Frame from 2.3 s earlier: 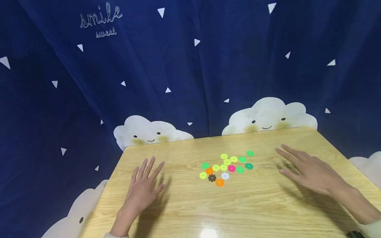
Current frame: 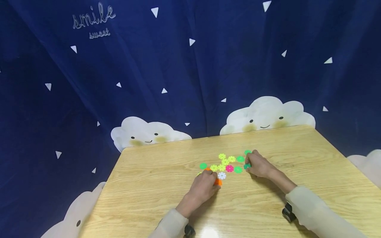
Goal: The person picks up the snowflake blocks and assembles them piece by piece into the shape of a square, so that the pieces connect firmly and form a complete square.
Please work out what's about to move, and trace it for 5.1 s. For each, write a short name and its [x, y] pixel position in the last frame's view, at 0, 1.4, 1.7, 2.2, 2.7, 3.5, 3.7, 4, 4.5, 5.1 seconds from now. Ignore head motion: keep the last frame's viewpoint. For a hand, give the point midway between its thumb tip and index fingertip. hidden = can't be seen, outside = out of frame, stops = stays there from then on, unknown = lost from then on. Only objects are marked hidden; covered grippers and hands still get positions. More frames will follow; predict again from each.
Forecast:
orange snowflake block: [219, 182] [214, 178] [213, 173] [212, 166] [214, 167] [216, 169] [216, 169] [215, 169] [214, 170] [216, 173]
dark green snowflake block: [247, 166] [245, 167] [242, 164] [236, 161] [228, 162] [223, 165] [223, 165] [222, 166] [221, 167] [222, 170]
left hand: [219, 185] [215, 181] [215, 173] [215, 165] [216, 166] [218, 167] [217, 167] [217, 167] [216, 169] [219, 171]
right hand: [247, 167] [245, 168] [241, 164] [236, 161] [229, 161] [225, 165] [225, 166] [224, 167] [223, 169] [224, 171]

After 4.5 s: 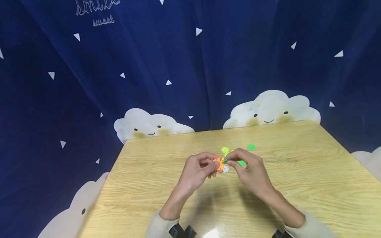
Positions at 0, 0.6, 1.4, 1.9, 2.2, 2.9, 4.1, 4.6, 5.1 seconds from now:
orange snowflake block: [219, 164] [221, 167] [207, 172] [189, 170] [172, 164] [166, 165] [182, 164] [195, 165] [206, 166]
dark green snowflake block: [226, 161] [227, 164] [216, 169] [198, 167] [180, 161] [173, 161] [190, 162] [204, 162] [215, 164]
light green snowflake block: [242, 164] [242, 164] [242, 164] [242, 164] [242, 164] [242, 164] [242, 164] [231, 157] [227, 157]
left hand: [221, 163] [224, 165] [217, 171] [199, 168] [182, 163] [175, 163] [192, 164] [205, 165] [217, 166]
right hand: [228, 162] [229, 165] [215, 172] [227, 160] [240, 154] [239, 161] [243, 162] [232, 156] [228, 154]

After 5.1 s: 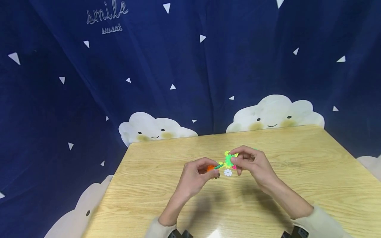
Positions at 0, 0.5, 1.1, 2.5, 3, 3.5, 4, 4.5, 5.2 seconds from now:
orange snowflake block: [210, 169] [213, 168] [213, 165] [210, 171] [204, 170] [188, 169] [185, 170] [187, 170] [190, 170]
dark green snowflake block: [218, 167] [222, 166] [222, 163] [214, 167] [209, 166] [192, 164] [189, 165] [192, 166] [195, 166]
light green snowflake block: [230, 160] [230, 162] [229, 161] [222, 166] [217, 165] [199, 162] [196, 162] [198, 162] [201, 163]
left hand: [221, 169] [224, 169] [226, 165] [227, 167] [221, 165] [204, 161] [201, 162] [203, 162] [207, 163]
right hand: [232, 157] [233, 159] [234, 160] [225, 163] [232, 156] [249, 147] [248, 154] [246, 157] [248, 164]

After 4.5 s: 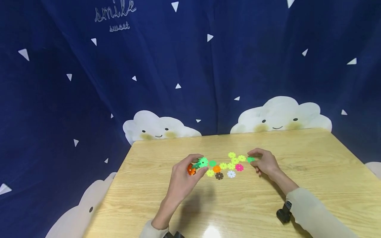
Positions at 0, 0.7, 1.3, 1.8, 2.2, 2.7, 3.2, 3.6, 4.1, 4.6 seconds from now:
orange snowflake block: [191, 170] [195, 170] [199, 170] [203, 170] [209, 170] [212, 170] [210, 170] [212, 171] [225, 192] [235, 193]
dark green snowflake block: [196, 166] [200, 167] [203, 166] [208, 166] [214, 166] [218, 165] [217, 166] [218, 168] [226, 178] [234, 185]
light green snowflake block: [203, 163] [206, 163] [211, 163] [216, 163] [222, 163] [226, 163] [225, 165] [227, 166] [232, 172] [232, 174]
light green snowflake block: [251, 159] [254, 165] [243, 165] [236, 159] [232, 157] [235, 159] [234, 161] [235, 163] [232, 165] [229, 168]
left hand: [207, 162] [211, 163] [215, 163] [221, 164] [227, 165] [231, 165] [231, 166] [233, 168] [238, 174] [236, 172]
right hand: [251, 159] [252, 166] [242, 165] [235, 158] [234, 157] [237, 160] [237, 162] [237, 164] [233, 162] [226, 162]

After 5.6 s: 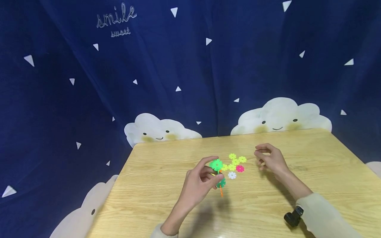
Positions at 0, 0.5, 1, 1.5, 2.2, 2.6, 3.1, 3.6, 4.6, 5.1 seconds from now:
orange snowflake block: [221, 192] [220, 191] [221, 191] [223, 192] [225, 192] [226, 191] [228, 191] [228, 192] [231, 195] [230, 195]
dark green snowflake block: [221, 183] [221, 184] [222, 183] [223, 183] [224, 183] [225, 182] [227, 181] [227, 183] stops
light green snowflake block: [217, 165] [217, 165] [218, 165] [221, 166] [220, 165] [220, 164] [222, 163] [224, 165] [225, 165] [221, 166]
light green snowflake block: [260, 153] [260, 153] [259, 156] [261, 160] [250, 162] [241, 159] [234, 162] [233, 164] [232, 164] [229, 164]
left hand: [223, 167] [223, 167] [224, 166] [226, 168] [226, 166] [225, 165] [227, 164] [228, 165] [231, 166] [228, 167]
right hand: [256, 149] [259, 152] [258, 156] [260, 160] [251, 160] [243, 159] [236, 163] [235, 164] [235, 164] [230, 165]

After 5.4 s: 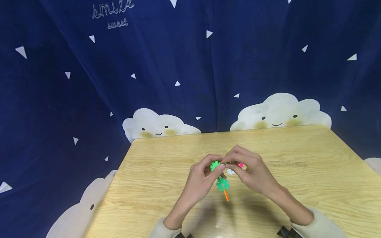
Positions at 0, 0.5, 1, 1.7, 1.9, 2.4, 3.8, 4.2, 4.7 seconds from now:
orange snowflake block: [226, 195] [222, 195] [214, 192] [209, 191] [209, 190] [212, 191] [223, 191] stops
dark green snowflake block: [223, 184] [219, 184] [210, 183] [204, 181] [205, 180] [208, 181] [219, 182] stops
light green snowflake block: [220, 177] [215, 177] [209, 176] [201, 175] hidden hidden hidden hidden hidden
light green snowflake block: [215, 166] [210, 168] [202, 166] [197, 165] [198, 165] [201, 166] [210, 165] stops
light green snowflake block: [223, 163] [219, 164] [209, 164] [205, 162] [206, 162] [209, 162] [219, 162] stops
pink snowflake block: [240, 165] [240, 165] [240, 165] [240, 165] [238, 163] [243, 165] [232, 153] stops
left hand: [227, 163] [223, 164] [214, 164] [208, 162] [210, 161] [213, 162] [223, 162] stops
right hand: [226, 167] [233, 156] [246, 149] [239, 163] [239, 164] [243, 167] [233, 157] stops

